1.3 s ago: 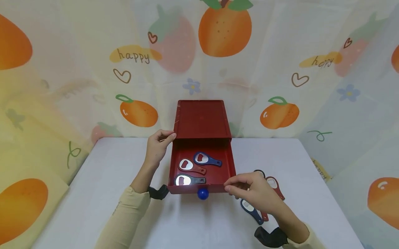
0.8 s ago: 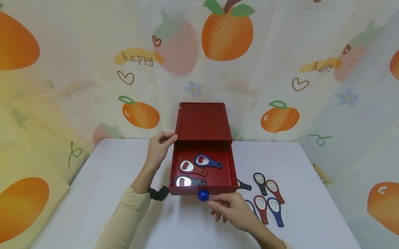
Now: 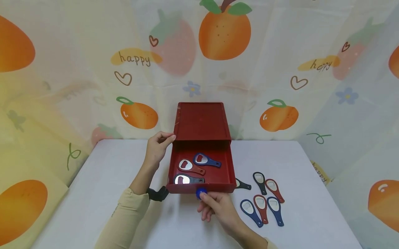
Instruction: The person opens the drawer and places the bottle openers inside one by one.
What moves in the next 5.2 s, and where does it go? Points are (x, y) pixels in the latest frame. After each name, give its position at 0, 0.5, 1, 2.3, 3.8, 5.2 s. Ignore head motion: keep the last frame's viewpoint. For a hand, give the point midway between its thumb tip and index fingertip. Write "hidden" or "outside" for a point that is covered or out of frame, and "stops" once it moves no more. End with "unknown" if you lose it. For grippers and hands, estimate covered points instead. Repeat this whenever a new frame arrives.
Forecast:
red top drawer with blue knob: (201, 171) (201, 162) (202, 152) (202, 147) stops
red middle drawer with blue knob: hidden hidden (191, 166) (201, 161) (202, 174) (202, 180)
right hand: (195, 196) (194, 181) (196, 161) (201, 164) (199, 191) (232, 200)

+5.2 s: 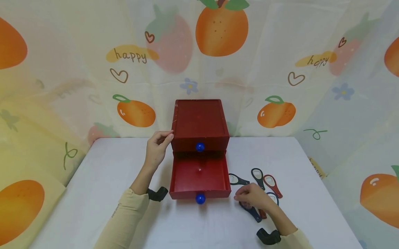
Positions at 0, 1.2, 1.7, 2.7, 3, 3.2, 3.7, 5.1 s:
black bottle opener: (237, 180) (237, 179) (241, 175) (247, 158) (241, 155) (232, 156) (204, 161) (190, 168)
right hand: (230, 197) (240, 185) (244, 183) (251, 168) (246, 166) (236, 165) (211, 168) (196, 168)

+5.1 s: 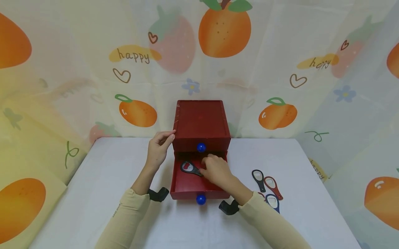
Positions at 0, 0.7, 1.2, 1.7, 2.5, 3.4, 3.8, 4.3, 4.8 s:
red bottle opener: (272, 186) (272, 186) (272, 186) (272, 186) (271, 184) (273, 182) (272, 181) (272, 178) (269, 174)
right hand: (198, 169) (217, 158) (242, 159) (261, 171) (273, 193) (274, 192) (273, 191) (271, 187) (267, 182)

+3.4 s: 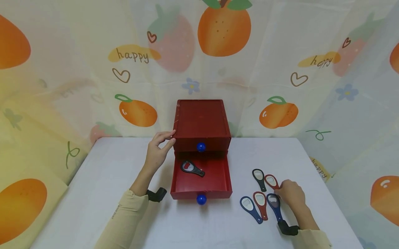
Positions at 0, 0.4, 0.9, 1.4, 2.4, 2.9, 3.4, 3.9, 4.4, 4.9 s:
red bottle opener: (272, 183) (273, 182) (271, 178) (267, 173) (248, 163) (229, 160) (210, 163) (199, 165) (192, 170) (188, 174)
right hand: (275, 191) (274, 190) (272, 186) (268, 182) (249, 173) (233, 170) (215, 170) (203, 171) (196, 177) (191, 181)

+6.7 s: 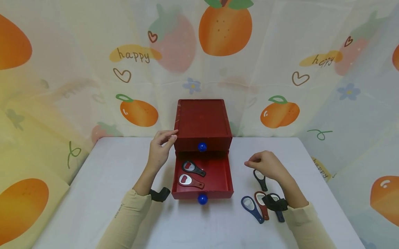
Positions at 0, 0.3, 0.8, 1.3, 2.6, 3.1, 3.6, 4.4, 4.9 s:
red bottle opener: (261, 203) (261, 203) (261, 203) (261, 202) (259, 185) (260, 179) (258, 174) (249, 164) (247, 157)
right hand: (242, 164) (250, 170) (258, 185) (259, 206) (260, 193) (261, 189) (259, 183) (250, 174) (249, 167)

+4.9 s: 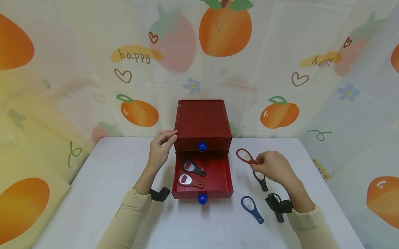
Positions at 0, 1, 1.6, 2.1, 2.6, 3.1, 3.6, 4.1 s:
red bottle opener: (246, 157) (226, 159) (214, 162) (209, 163) (209, 163) (210, 167) stops
right hand: (249, 167) (231, 167) (219, 170) (212, 172) (211, 170) (211, 171) (211, 174) (211, 175)

